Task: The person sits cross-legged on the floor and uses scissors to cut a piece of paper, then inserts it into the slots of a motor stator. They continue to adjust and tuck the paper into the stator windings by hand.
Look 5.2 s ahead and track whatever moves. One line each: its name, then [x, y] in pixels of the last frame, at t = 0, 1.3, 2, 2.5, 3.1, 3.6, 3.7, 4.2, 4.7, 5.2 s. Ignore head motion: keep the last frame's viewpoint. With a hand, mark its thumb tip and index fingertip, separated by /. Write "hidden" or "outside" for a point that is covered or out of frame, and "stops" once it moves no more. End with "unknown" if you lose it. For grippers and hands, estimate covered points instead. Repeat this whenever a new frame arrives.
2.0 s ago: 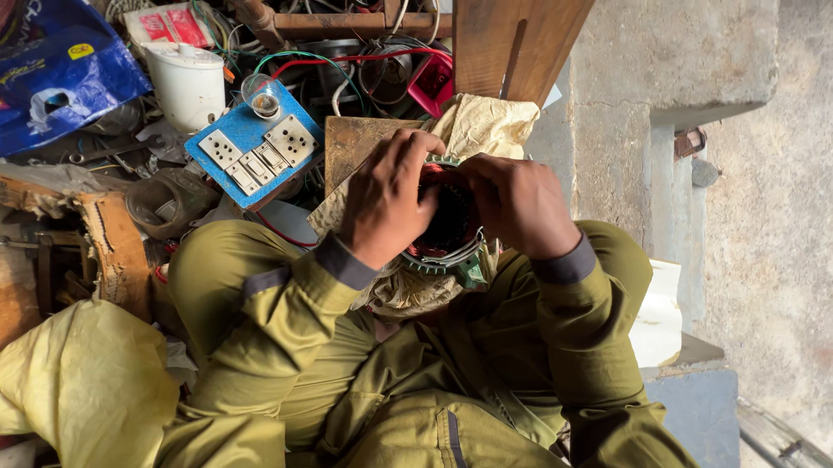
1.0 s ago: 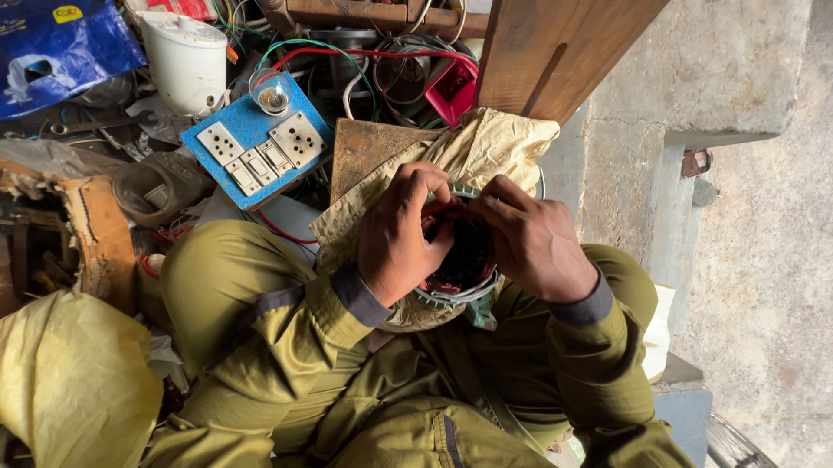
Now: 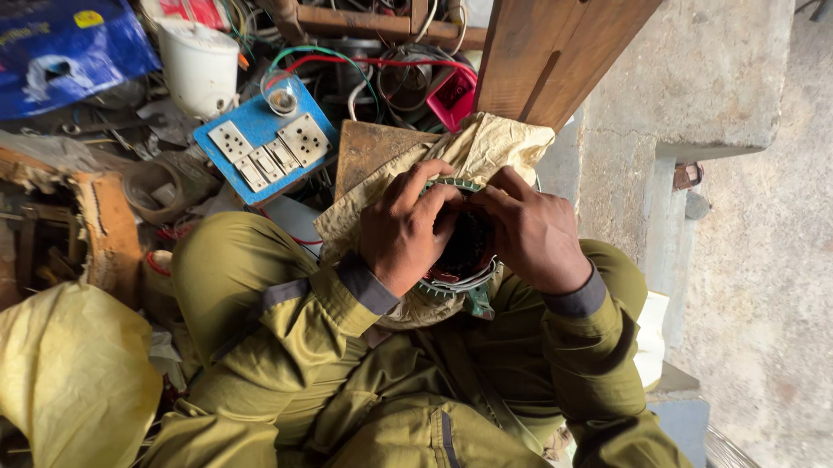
left hand: [452, 213]/[450, 199] [451, 215]/[453, 206] [453, 216]/[453, 202] [449, 218]/[438, 185] [449, 205]/[438, 194] [456, 205]/[451, 194] [453, 202]/[452, 194] [460, 179]/[458, 180] [459, 192]/[453, 183] [454, 196]/[450, 187]
right hand: [488, 215]/[475, 199] [470, 191]/[470, 184] [464, 205]/[457, 192] [466, 206]/[448, 193] [471, 207]/[466, 195] [471, 198]/[477, 176] [472, 202]/[477, 178] [473, 198]/[487, 177] [486, 191]/[499, 169] [490, 192]/[490, 186]

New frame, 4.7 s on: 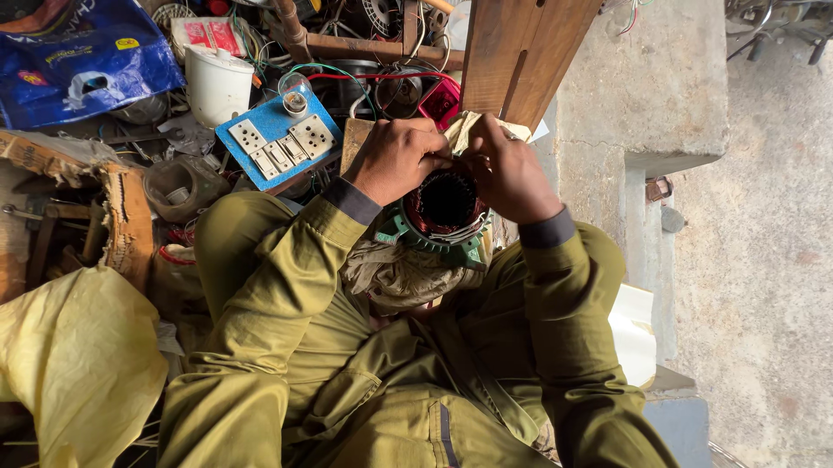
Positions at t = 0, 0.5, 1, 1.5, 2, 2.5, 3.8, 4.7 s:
amber insulation paper strip: [456, 160] [456, 157] [468, 162] [482, 169] [483, 157] [474, 154] [459, 158] [462, 154]
left hand: [444, 161]/[439, 153] [440, 163]/[436, 154] [451, 158]/[456, 149] [471, 154]/[481, 149] [472, 142]/[481, 124] [466, 160]/[482, 133] [453, 163]/[467, 137] [454, 157]/[461, 140]
right hand: [467, 157]/[475, 135] [469, 155]/[469, 150] [481, 166]/[484, 159] [491, 187]/[496, 173] [490, 183]/[496, 175] [480, 180]/[490, 172] [474, 171]/[473, 166] [474, 167]/[463, 156]

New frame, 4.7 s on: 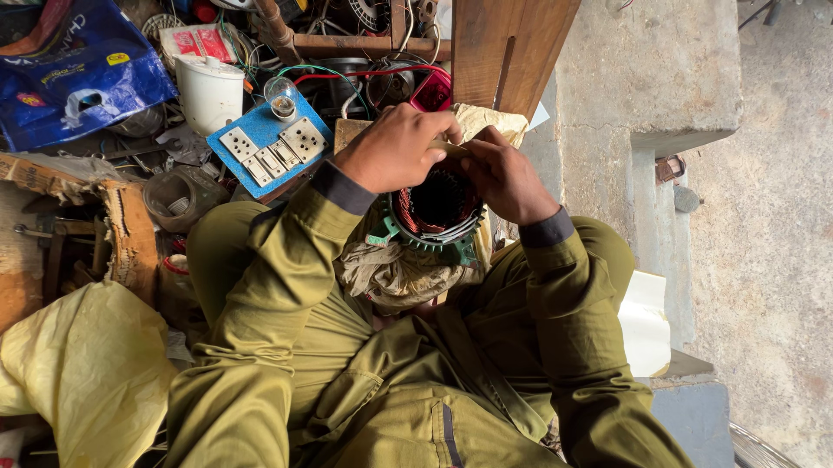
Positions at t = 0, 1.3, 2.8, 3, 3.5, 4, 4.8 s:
amber insulation paper strip: [453, 149] [450, 154] [458, 152] [463, 153] [466, 160] stops
left hand: [445, 153]/[451, 136] [430, 143]/[467, 108] [435, 143]/[442, 142] [443, 147]/[452, 141] [441, 145]/[454, 147] [439, 153]/[456, 147] [451, 154]/[455, 153]
right hand: [466, 163]/[455, 151] [462, 165]/[458, 153] [469, 162]/[467, 149] [473, 164]/[473, 152] [479, 162]/[480, 161] [473, 167]/[474, 165] [473, 173]/[474, 169]

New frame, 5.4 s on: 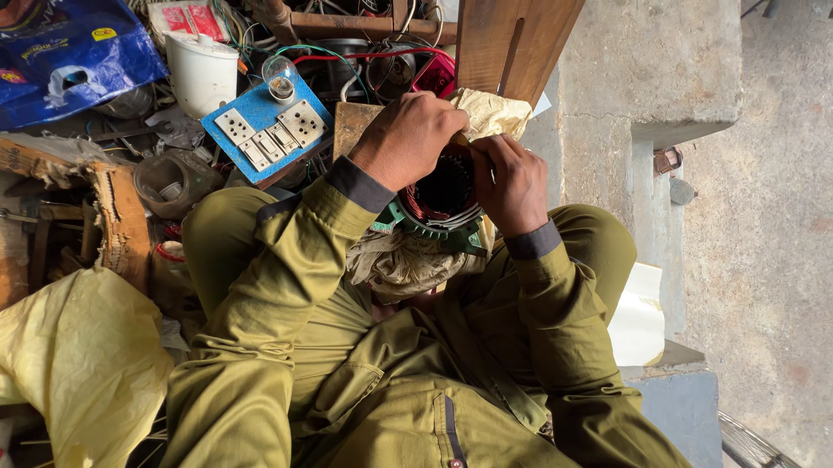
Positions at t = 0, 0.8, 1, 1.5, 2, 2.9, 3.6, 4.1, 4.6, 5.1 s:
amber insulation paper strip: [463, 142] [459, 138] [459, 137] [454, 136] [450, 140] [449, 131] [491, 155] [473, 137] [468, 146] [471, 155]
left hand: [441, 128]/[452, 126] [457, 129]/[458, 118] [450, 124]/[452, 121] [449, 139]/[449, 127] [435, 140]/[435, 133] [441, 135]/[446, 116] [473, 147]/[481, 100] [454, 130]/[459, 112] [454, 140]/[460, 125] [456, 146]/[461, 132]
right hand: [475, 152]/[475, 149] [472, 149]/[476, 148] [472, 147]/[473, 145] [470, 153]/[468, 144] [461, 152]/[459, 140] [466, 141]/[470, 129] [495, 136]/[505, 108] [486, 150]/[493, 131] [480, 152]/[479, 144] [481, 163]/[482, 155]

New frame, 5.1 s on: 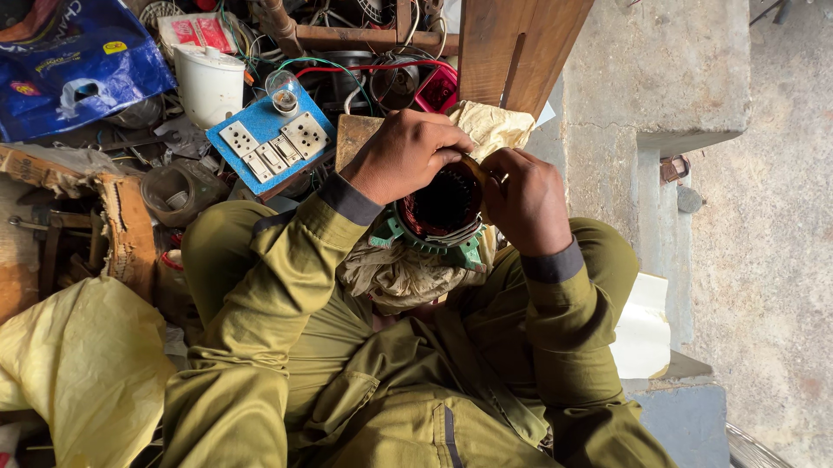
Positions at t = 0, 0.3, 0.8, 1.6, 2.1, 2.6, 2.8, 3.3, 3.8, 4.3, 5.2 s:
amber insulation paper strip: [475, 169] [471, 161] [459, 153] [455, 158] [464, 158] [471, 153] [479, 156] [466, 152] [449, 153] [455, 155] [464, 160]
left hand: [460, 159]/[465, 145] [456, 153]/[460, 140] [447, 147]/[450, 141] [427, 151]/[431, 145] [449, 143]/[449, 149] [468, 128]/[466, 139] [462, 141]/[467, 146] [454, 147]/[458, 136] [440, 155]/[433, 146] [449, 159]/[447, 142] [452, 161]/[459, 128]
right hand: [485, 177]/[486, 169] [476, 164]/[473, 158] [468, 161]/[461, 154] [473, 162]/[473, 158] [474, 164]/[478, 165] [472, 158]/[482, 163] [478, 161]/[487, 166] [479, 166]/[484, 166] [462, 159]/[467, 154] [462, 163]/[467, 161] [474, 173]/[479, 156]

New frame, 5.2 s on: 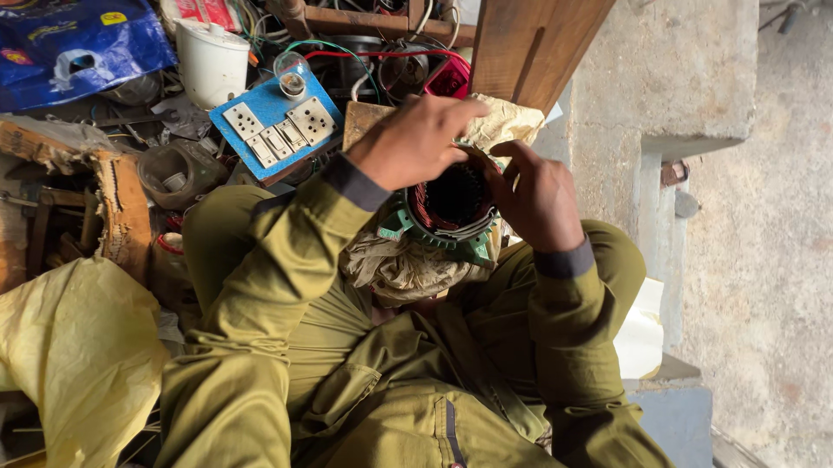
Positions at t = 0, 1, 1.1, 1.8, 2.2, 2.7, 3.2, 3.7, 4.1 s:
amber insulation paper strip: [479, 156] [461, 148] [463, 148] [456, 152] [453, 156] [428, 162] [427, 157] [434, 158] hidden
left hand: [465, 157]/[475, 123] [453, 150]/[450, 140] [451, 151]/[451, 140] [447, 151]/[464, 130] [441, 148]/[460, 130] [436, 191]/[411, 175] [428, 179]/[404, 179] [431, 186]/[414, 177] [432, 181]/[411, 182]
right hand: [489, 170]/[495, 153] [473, 154]/[473, 151] [474, 155]/[474, 151] [464, 162]/[467, 152] [462, 164]/[464, 154] [449, 164]/[448, 153] stops

